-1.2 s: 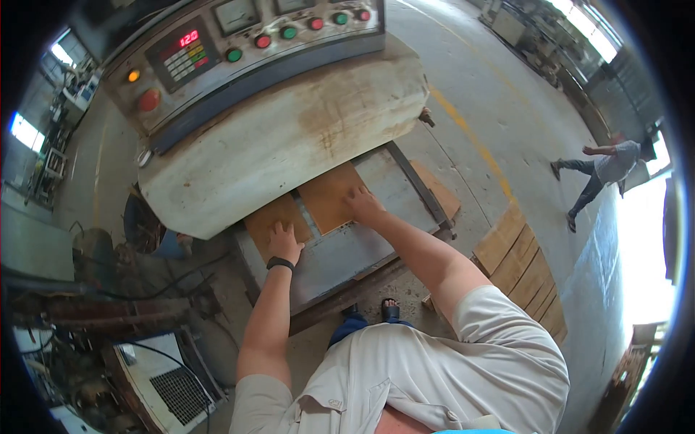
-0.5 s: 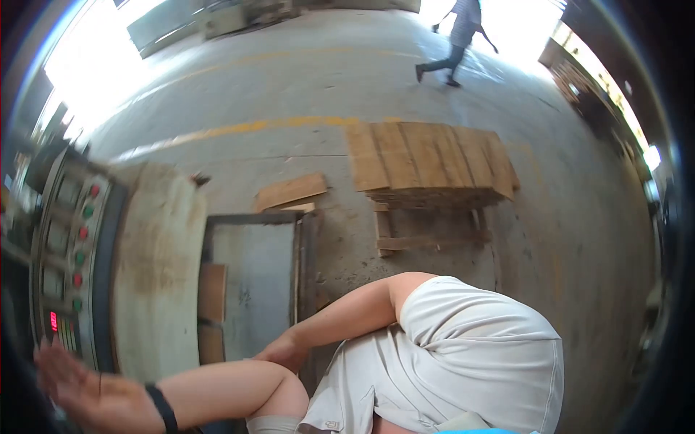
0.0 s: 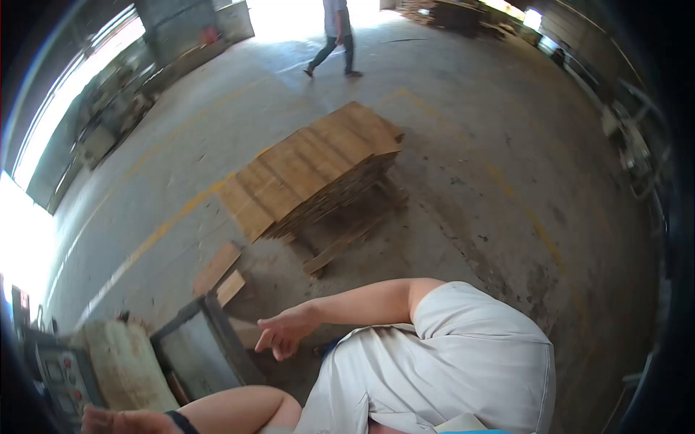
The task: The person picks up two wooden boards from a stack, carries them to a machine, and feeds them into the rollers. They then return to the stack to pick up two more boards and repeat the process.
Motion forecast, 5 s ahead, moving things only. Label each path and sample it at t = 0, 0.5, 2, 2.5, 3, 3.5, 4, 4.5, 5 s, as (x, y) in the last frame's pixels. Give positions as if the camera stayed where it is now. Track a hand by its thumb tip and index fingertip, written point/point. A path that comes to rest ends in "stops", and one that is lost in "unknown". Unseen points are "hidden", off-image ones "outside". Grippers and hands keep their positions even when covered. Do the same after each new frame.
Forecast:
left hand: outside/(87, 433) (336, 307)/(333, 305) (351, 202)/(346, 205) (357, 180)/(354, 183) (355, 193)/(351, 195) (355, 189)/(352, 192) (358, 156)/(350, 159) (361, 151)/(348, 155) (360, 162)/(363, 172)
right hand: (264, 323)/(264, 351) (464, 299)/(467, 302) (408, 155)/(411, 159) (376, 142)/(376, 146) (365, 146)/(367, 153) (385, 145)/(385, 151) (378, 140)/(379, 143) (378, 142)/(378, 146) (396, 145)/(395, 150)

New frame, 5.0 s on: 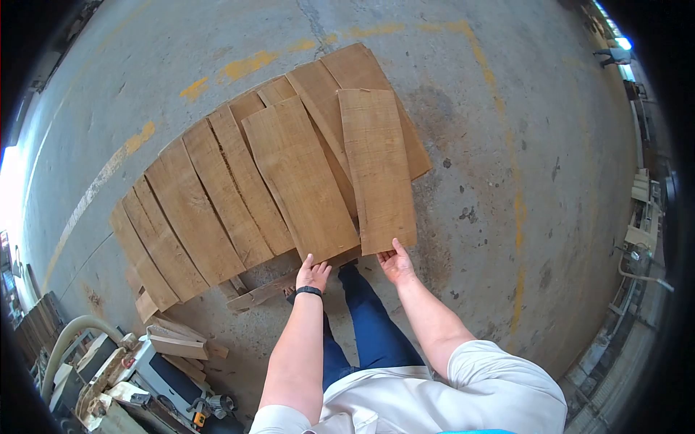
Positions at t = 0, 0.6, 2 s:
brown wooden board: (378, 169) (392, 181) (263, 370)
brown wooden board: (301, 178) (253, 219) (221, 431)
left hand: (309, 254)/(314, 255) (234, 309)/(234, 297) outside
right hand: (395, 239)/(389, 238) (406, 282)/(412, 267) outside

